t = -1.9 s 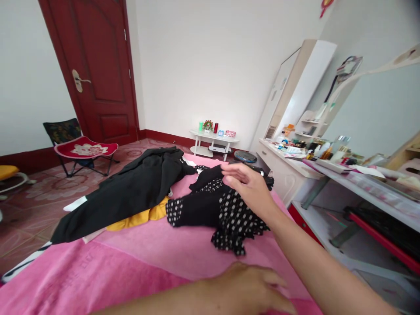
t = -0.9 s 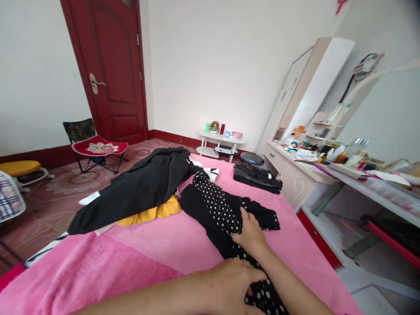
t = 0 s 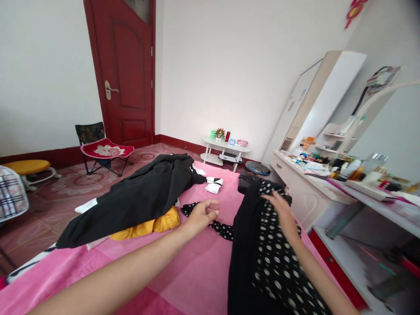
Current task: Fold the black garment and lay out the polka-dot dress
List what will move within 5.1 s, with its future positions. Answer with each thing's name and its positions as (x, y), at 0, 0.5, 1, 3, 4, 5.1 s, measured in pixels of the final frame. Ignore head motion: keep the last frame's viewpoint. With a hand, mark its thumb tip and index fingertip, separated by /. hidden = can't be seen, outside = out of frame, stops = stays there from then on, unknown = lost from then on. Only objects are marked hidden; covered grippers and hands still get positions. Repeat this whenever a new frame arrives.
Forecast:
black dress with polka-dot sleeves: (266, 254) (239, 243) (239, 243) (254, 273) (250, 278) (228, 269)
small white and black cloth piece: (213, 185) (216, 183) (206, 148) (187, 163) stops
left hand: (219, 214)/(220, 205) (213, 194)/(216, 182) (211, 150)/(205, 145) (174, 240)/(183, 221) outside/(217, 309) (180, 230)/(184, 230)
right hand: (275, 205)/(265, 198) (251, 221)/(252, 210) (252, 220)/(251, 210) outside (296, 226)/(289, 221) (281, 246)/(283, 240)

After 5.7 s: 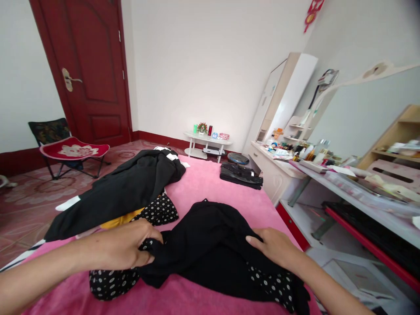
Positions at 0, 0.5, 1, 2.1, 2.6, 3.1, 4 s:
black dress with polka-dot sleeves: (210, 249) (222, 219) (224, 220) (220, 226) (218, 230) (216, 226) (220, 231)
left hand: (148, 259)/(155, 261) (182, 163)/(186, 155) (173, 240)/(186, 232) (202, 180)/(203, 174) (194, 184)/(200, 179) (192, 174)/(197, 166) (161, 246)/(164, 243)
right hand: (251, 239)/(255, 241) (265, 180)/(270, 173) (280, 279)/(253, 249) unknown

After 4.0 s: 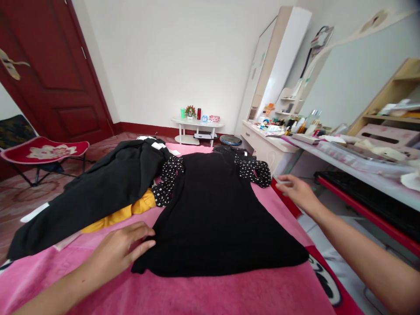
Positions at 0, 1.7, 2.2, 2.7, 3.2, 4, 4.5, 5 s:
black dress with polka-dot sleeves: (217, 214) (215, 224) (221, 218) (218, 215) (216, 213) (213, 218) (207, 213) (212, 213)
left hand: (153, 241)/(157, 236) (187, 220)/(188, 220) (202, 188)/(199, 180) (202, 188)/(199, 180) (202, 188)/(199, 180) (200, 202)/(196, 190) (162, 195)/(160, 188) (128, 129)/(122, 129)
right hand: (277, 184)/(276, 179) (260, 206)/(255, 209) (260, 176)/(259, 174) unknown

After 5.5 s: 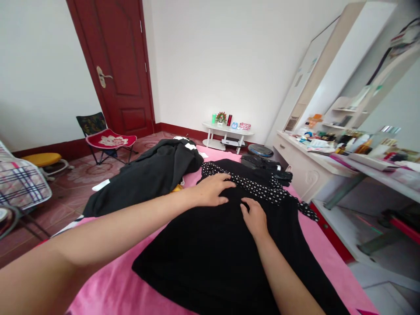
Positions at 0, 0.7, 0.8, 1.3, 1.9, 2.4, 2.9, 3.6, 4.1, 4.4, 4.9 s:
black dress with polka-dot sleeves: (233, 227) (224, 219) (222, 218) (237, 214) (247, 216) (247, 199) (247, 201) (253, 226) (253, 226) (254, 229) (255, 235)
left hand: (227, 200)/(237, 185) (165, 237)/(163, 232) (161, 240)/(160, 237) (196, 234)/(192, 230) (227, 206)/(223, 190) (227, 210)/(224, 205) (229, 208)/(234, 209) (230, 211)/(229, 197) (233, 227)/(232, 211) stops
right hand: (245, 205)/(242, 200) (230, 182)/(234, 170) (229, 182)/(235, 169) (247, 152)/(251, 155) (249, 178)/(246, 177) (228, 169)/(231, 166) (236, 165)/(239, 166) (227, 179)/(227, 175) (256, 210)/(255, 203) unknown

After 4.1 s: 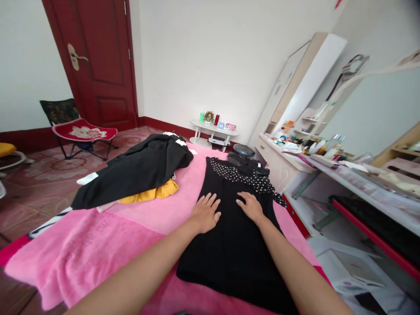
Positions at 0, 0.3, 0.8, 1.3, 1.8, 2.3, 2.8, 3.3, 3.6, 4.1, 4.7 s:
black dress with polka-dot sleeves: (236, 223) (237, 222) (238, 220) (236, 218) (236, 215) (240, 217) (238, 216) (234, 220) (233, 223) (233, 216) (238, 211)
left hand: (221, 212)/(220, 200) (221, 211)/(221, 199) (221, 211)/(222, 199) (219, 202)/(220, 200) (218, 191)/(221, 186) (218, 192)/(223, 187) (218, 192)/(224, 188) (207, 176)/(211, 175) (207, 176)/(210, 175) (208, 177)/(211, 176) (212, 183)/(215, 175)

